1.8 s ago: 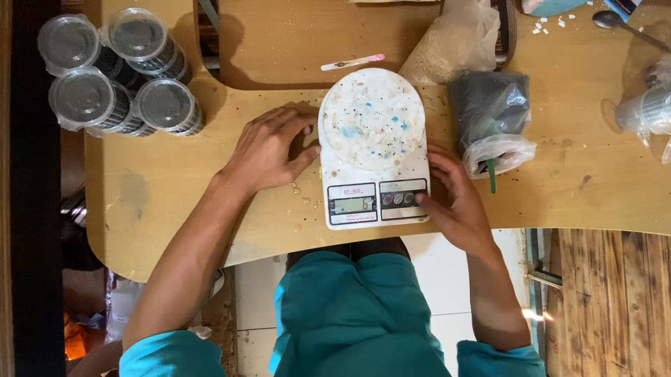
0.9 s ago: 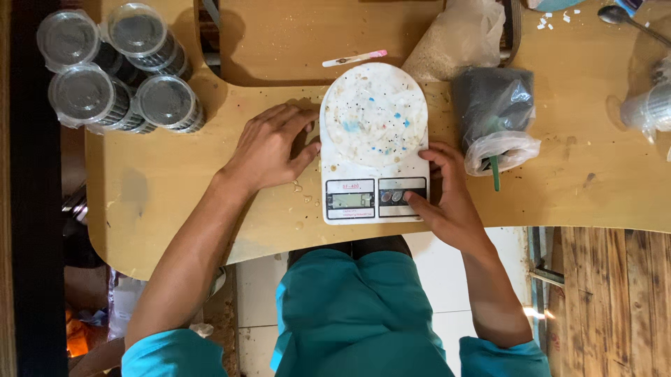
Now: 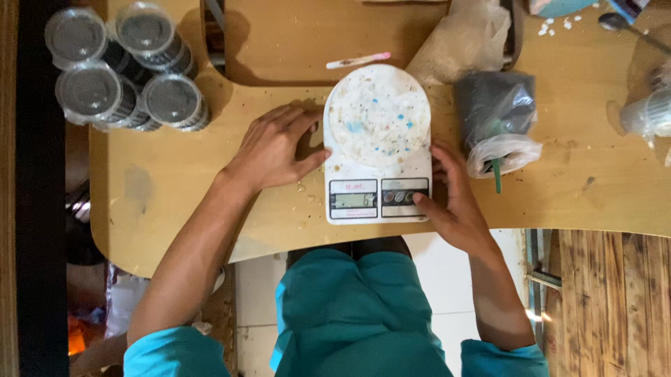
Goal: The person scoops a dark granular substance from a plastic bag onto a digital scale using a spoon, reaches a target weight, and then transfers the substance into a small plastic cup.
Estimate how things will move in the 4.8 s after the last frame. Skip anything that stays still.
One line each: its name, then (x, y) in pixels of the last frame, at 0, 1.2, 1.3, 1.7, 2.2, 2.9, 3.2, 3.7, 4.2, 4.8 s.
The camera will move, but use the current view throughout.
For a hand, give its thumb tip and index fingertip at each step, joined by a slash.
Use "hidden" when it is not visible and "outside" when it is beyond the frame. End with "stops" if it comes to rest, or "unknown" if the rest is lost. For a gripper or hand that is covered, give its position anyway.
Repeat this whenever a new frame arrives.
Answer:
left hand: (330, 153)/(325, 116) (330, 158)/(325, 118) (329, 157)/(324, 119) (331, 157)/(326, 118) (329, 157)/(324, 118) (329, 155)/(324, 117) (327, 149)/(325, 116) (312, 137)/(318, 118) (316, 137)/(320, 120) (313, 131)/(320, 119)
right hand: (415, 194)/(431, 146) (409, 212)/(411, 193) (407, 212)/(409, 193) (390, 222)/(387, 201) (386, 230)/(387, 199) (387, 233)/(396, 192) (389, 232)/(404, 190) (408, 228)/(435, 179) (451, 223)/(466, 185) (599, 193)/(604, 199)

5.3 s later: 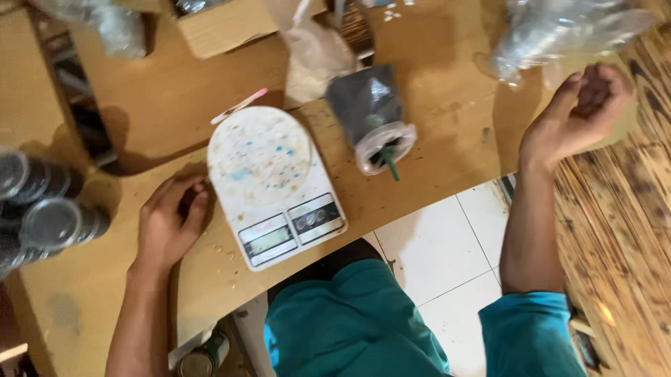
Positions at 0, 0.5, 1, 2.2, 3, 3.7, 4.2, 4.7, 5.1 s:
small clear plastic cup with hinged lid: hidden hidden hidden hidden (286, 130) (228, 182) (233, 180) stops
clear plastic sleeve of empty cups: (556, 34) (518, 39) (517, 39) (519, 34) (489, 46) stops
left hand: (198, 196)/(202, 182) (192, 200)/(196, 186) (193, 200)/(196, 185) (195, 202)/(198, 187) (199, 210)/(144, 174) (232, 218)/(168, 175) (221, 214)/(166, 180) (229, 213)/(178, 178) (228, 214)/(171, 178)
right hand: (582, 74)/(593, 67) (575, 11)/(555, 12) (551, 32)/(538, 30) (584, 5)/(580, 4) (311, 158)/(307, 165) (243, 206)/(233, 210) (370, 185)/(389, 160) (387, 159)/(387, 158) (369, 157)/(366, 155)

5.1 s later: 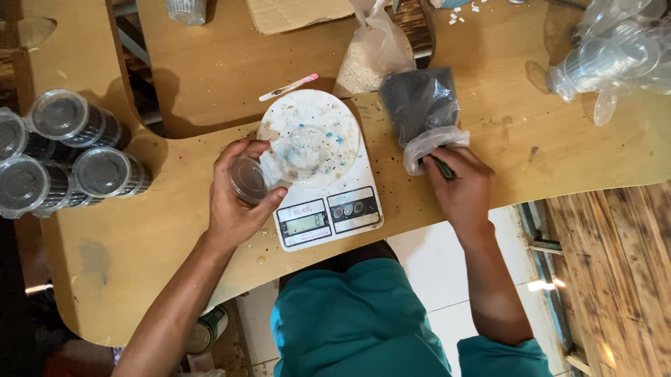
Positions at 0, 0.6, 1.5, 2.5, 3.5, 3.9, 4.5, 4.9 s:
green plastic spoon: (439, 164) (441, 163) (456, 194) (396, 173) (451, 159) (450, 163) (456, 173) (460, 185)
left hand: (284, 186)/(241, 140) (284, 188)/(243, 137) (287, 190)/(243, 138) (292, 192)/(239, 130) (265, 199)/(240, 132) (229, 160)/(220, 129) (240, 164)/(239, 139) (241, 163)/(239, 140)
right hand: (429, 156)/(429, 153) (432, 150)/(427, 151) (443, 189)/(443, 190) (378, 172)/(378, 164) (437, 154)/(433, 149) (441, 152)/(436, 149) (443, 164)/(441, 163) (449, 176)/(448, 177)

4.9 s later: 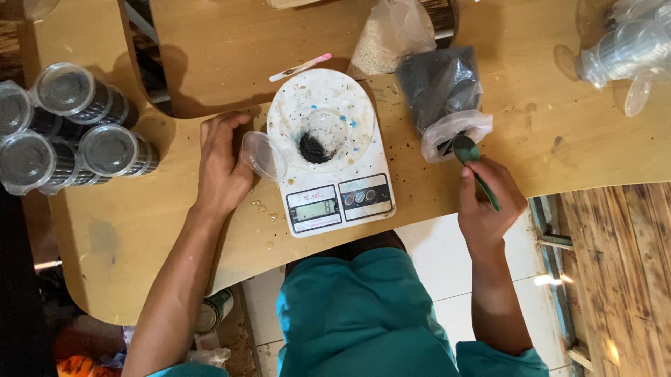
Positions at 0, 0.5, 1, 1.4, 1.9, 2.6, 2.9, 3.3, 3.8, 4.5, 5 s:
green plastic spoon: (477, 174) (431, 184) (341, 159) (459, 157) (485, 151) (462, 153) (460, 153) (463, 155) (475, 168) (397, 161) (410, 155)
right hand: (467, 164)/(465, 165) (415, 180)/(415, 175) (338, 158)/(326, 152) (448, 154)/(449, 139) (476, 146)/(469, 151) (449, 137)/(441, 137) (450, 136)/(439, 137) (453, 141)/(444, 139) (466, 158)/(457, 156) (385, 155)/(378, 153) (395, 153)/(390, 141)

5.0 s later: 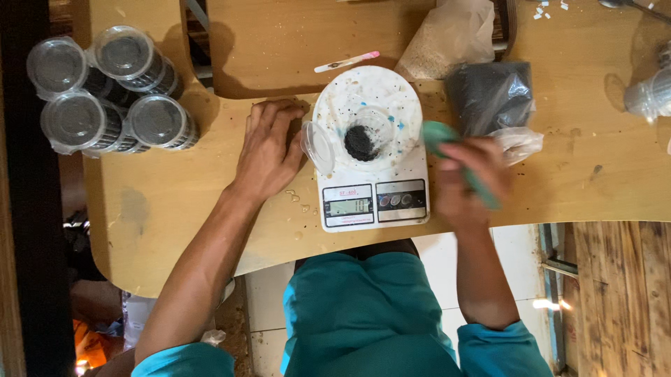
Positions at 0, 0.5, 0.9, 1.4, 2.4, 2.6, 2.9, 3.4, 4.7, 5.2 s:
green plastic spoon: (462, 165) (548, 173) (513, 161) (511, 160) (522, 186) (527, 206) (505, 202) (396, 163) (546, 155) (552, 145)
left hand: (300, 137)/(303, 118) (300, 140)/(304, 115) (303, 142)/(305, 117) (304, 139)/(305, 116) (304, 140)/(304, 117) (304, 140)/(303, 117) (304, 140)/(304, 117) (300, 137)/(302, 117) (234, 183)/(241, 185) (506, 164)/(494, 122)
right hand: (448, 161)/(443, 149) (541, 166)/(535, 172) (500, 151)/(495, 158) (498, 147)/(496, 148) (513, 176)/(514, 165) (516, 195)/(517, 186) (488, 191)/(486, 181) (398, 158)/(382, 150) (530, 148)/(533, 141) (540, 139)/(548, 130)

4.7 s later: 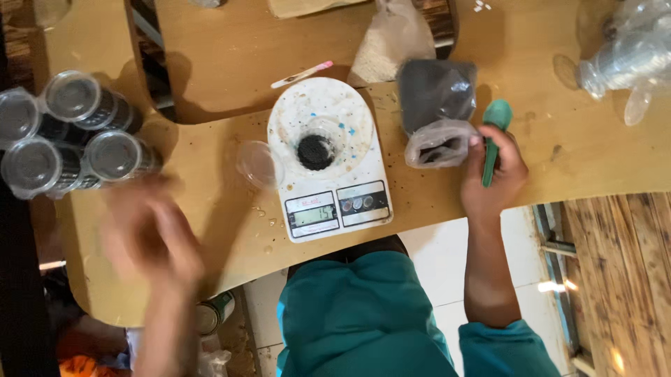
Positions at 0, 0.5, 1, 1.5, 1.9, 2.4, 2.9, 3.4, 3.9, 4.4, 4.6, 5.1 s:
green plastic spoon: (493, 142) (499, 132) (488, 138) (498, 141) (517, 132) (513, 136) (515, 145) (513, 139) (512, 143) (511, 140) (506, 143) (510, 177)
plastic bag of dark granules: (438, 109) (442, 110) (439, 123) (442, 125) (449, 123) (451, 128) (450, 134) (454, 133) (454, 134) (455, 131) (452, 130) (452, 137)
left hand: (173, 209)/(185, 209) (450, 157)/(428, 118) (425, 126)/(432, 111) (423, 124)/(426, 109) (438, 130)/(439, 122) (432, 141)/(437, 137) (425, 133)/(433, 127) (455, 126)/(452, 130) (434, 114)/(440, 142) (450, 147)/(436, 115) (433, 137)/(435, 113) (434, 141)/(443, 117)
right hand: (477, 137)/(480, 130) (487, 127)/(493, 118) (475, 131)/(476, 124) (485, 134)/(482, 127) (510, 121)/(511, 114) (510, 126)/(511, 119) (507, 133)/(509, 126) (505, 129)/(507, 121) (502, 132)/(502, 124) (476, 141)/(502, 122) (486, 138)/(496, 125) (471, 163)/(498, 155)

